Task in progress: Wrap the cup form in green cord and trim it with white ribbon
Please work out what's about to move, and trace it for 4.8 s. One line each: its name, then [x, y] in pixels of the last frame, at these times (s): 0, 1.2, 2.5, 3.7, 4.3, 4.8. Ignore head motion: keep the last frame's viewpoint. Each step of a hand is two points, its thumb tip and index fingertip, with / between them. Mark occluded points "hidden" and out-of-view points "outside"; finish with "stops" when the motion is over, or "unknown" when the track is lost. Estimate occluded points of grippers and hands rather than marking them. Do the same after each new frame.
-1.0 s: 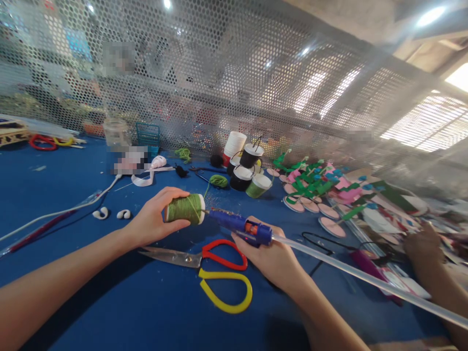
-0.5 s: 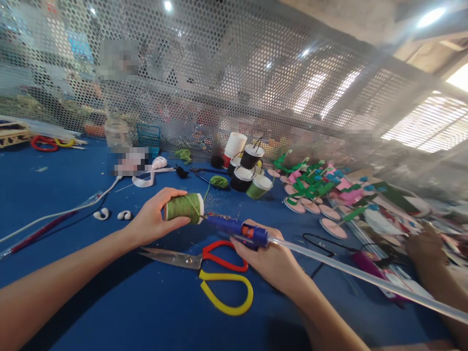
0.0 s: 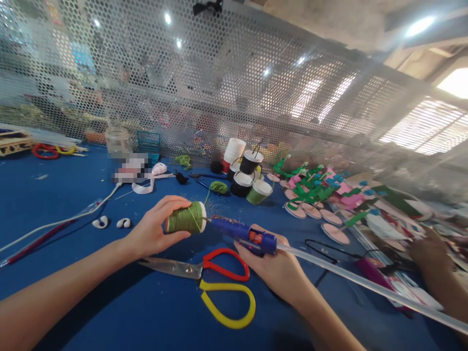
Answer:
white cup wrapped in green cord: [186, 218] [186, 217] [191, 226] [195, 240] [200, 247] [201, 242]
blue hot glue gun: [246, 235] [244, 236] [238, 214] [247, 216] stops
left hand: [188, 229]/[191, 207] [188, 227]/[190, 205] [188, 239]/[199, 218] [197, 245]/[198, 222] [199, 264]/[206, 229] [198, 263]/[206, 226]
right hand: [240, 241]/[240, 250] [236, 242]/[238, 252] [236, 217]/[247, 224] [226, 183]/[229, 194] [212, 192]/[219, 204] [204, 203]/[213, 214]

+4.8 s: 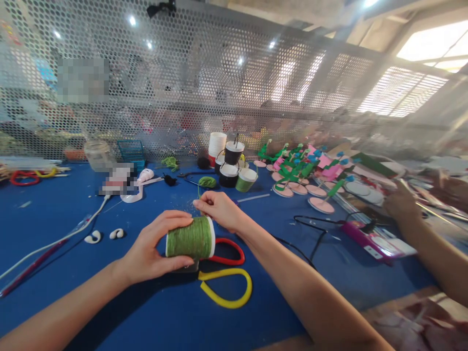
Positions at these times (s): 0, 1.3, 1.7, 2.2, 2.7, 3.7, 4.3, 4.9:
white cup wrapped in green cord: [191, 239] [187, 225] [187, 224] [187, 233] [199, 250] [182, 231] [175, 226] [176, 227]
blue hot glue gun: [230, 206] [230, 206] [230, 206] hidden hidden [235, 194] [234, 222] [234, 224]
left hand: [191, 259]/[193, 223] [191, 240]/[188, 210] [190, 239]/[185, 204] [192, 237]/[189, 217] [198, 266]/[198, 227] [184, 242]/[181, 217] [179, 232]/[174, 213] [179, 235]/[176, 213]
right hand: [192, 201]/[202, 210] [203, 214]/[202, 223] [202, 216]/[202, 226] [212, 202]/[203, 210] [181, 195]/[177, 208] [241, 210]/[240, 202] [227, 231]/[226, 236] [228, 233]/[227, 235]

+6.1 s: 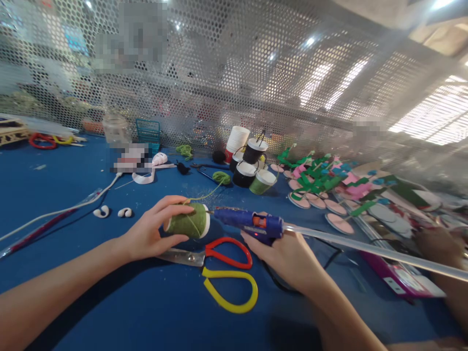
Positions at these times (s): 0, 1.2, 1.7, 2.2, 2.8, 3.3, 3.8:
blue hot glue gun: [250, 221] [247, 226] [243, 231] [250, 222] [250, 221] [245, 229] [244, 230]
left hand: [185, 232]/[193, 211] [186, 225]/[187, 203] [186, 223]/[185, 200] [185, 236]/[194, 215] [186, 232]/[193, 211] [188, 226]/[187, 203] [186, 222]/[186, 202]
right hand: [247, 229]/[244, 235] [244, 234]/[240, 239] [241, 238]/[237, 241] [248, 231]/[242, 231] [246, 230]/[243, 234] [243, 236]/[240, 242] [242, 239]/[237, 241]

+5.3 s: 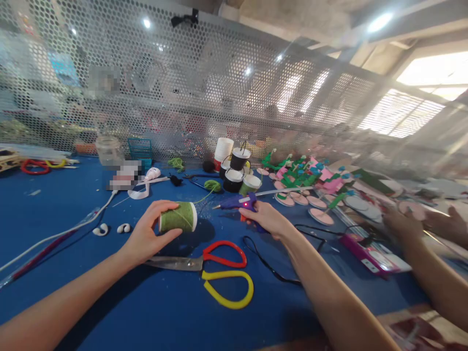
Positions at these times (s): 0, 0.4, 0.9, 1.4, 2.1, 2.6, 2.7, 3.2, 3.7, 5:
white cup wrapped in green cord: [178, 218] [178, 217] [191, 237] [191, 240] [196, 247] [197, 245] [197, 245] [192, 231] [197, 232] [198, 257]
blue hot glue gun: [240, 204] [232, 211] [234, 212] [239, 214] stops
left hand: [179, 226]/[179, 207] [178, 225]/[176, 206] [187, 249]/[194, 228] [193, 245]/[191, 222] [197, 263]/[198, 230] [196, 267]/[198, 227] [196, 268]/[199, 228] [193, 246]/[190, 217] [196, 255]/[194, 215] [200, 266]/[204, 240]
right hand: [236, 208]/[243, 216] [233, 208]/[242, 220] [184, 207]/[183, 211] [218, 182]/[222, 190] [203, 191]/[213, 198] [198, 204]/[208, 211] [195, 208]/[208, 215] [217, 197]/[217, 217] [213, 226]/[213, 236] [180, 199]/[182, 216]

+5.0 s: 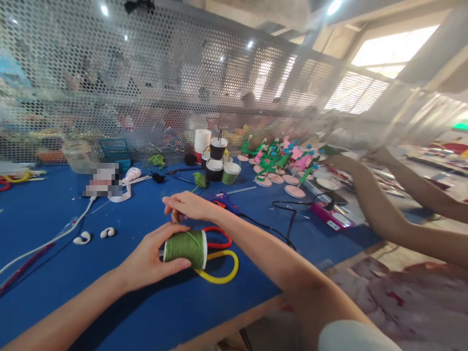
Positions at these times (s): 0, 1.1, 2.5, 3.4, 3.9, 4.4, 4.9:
white cup wrapped in green cord: [186, 249] [165, 215] [167, 216] [166, 215] [170, 220] stops
blue hot glue gun: [224, 202] [220, 178] [216, 210] [214, 207] [216, 204] [215, 203] [213, 201]
left hand: [188, 257]/[191, 232] [168, 224]/[164, 203] [170, 224]/[166, 205] [170, 225]/[167, 204] [171, 234]/[173, 210] stops
right hand: [162, 197]/[167, 214] [219, 194]/[224, 200] [218, 224]/[217, 227] [218, 218]/[214, 226] [218, 216]/[215, 223] [219, 214]/[213, 224] [216, 210]/[214, 220]

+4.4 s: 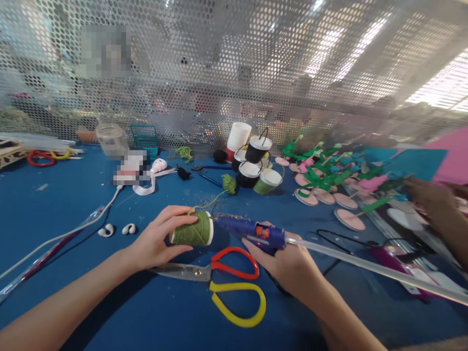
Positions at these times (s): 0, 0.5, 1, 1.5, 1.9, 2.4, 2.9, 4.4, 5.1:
white cup wrapped in green cord: [192, 229] [192, 229] [189, 225] [188, 224] [192, 228] [192, 228] [187, 223] [189, 205] [200, 239]
blue hot glue gun: [254, 231] [253, 230] [251, 236] [253, 236] [253, 231] [251, 228] [251, 237] [232, 215] hidden
left hand: [189, 242]/[197, 220] [190, 243]/[198, 221] [189, 238]/[192, 213] [190, 237]/[192, 212] [189, 243]/[197, 219] [191, 243]/[196, 218] [192, 233]/[189, 208] [190, 217]/[191, 190] [195, 252]/[207, 218]
right hand: [252, 238]/[241, 244] [249, 232]/[244, 241] [247, 238]/[243, 248] [247, 241]/[242, 247] [245, 236]/[241, 242] [246, 235]/[241, 240] [243, 243]/[240, 250] [234, 206]/[238, 214] [204, 206]/[202, 206]

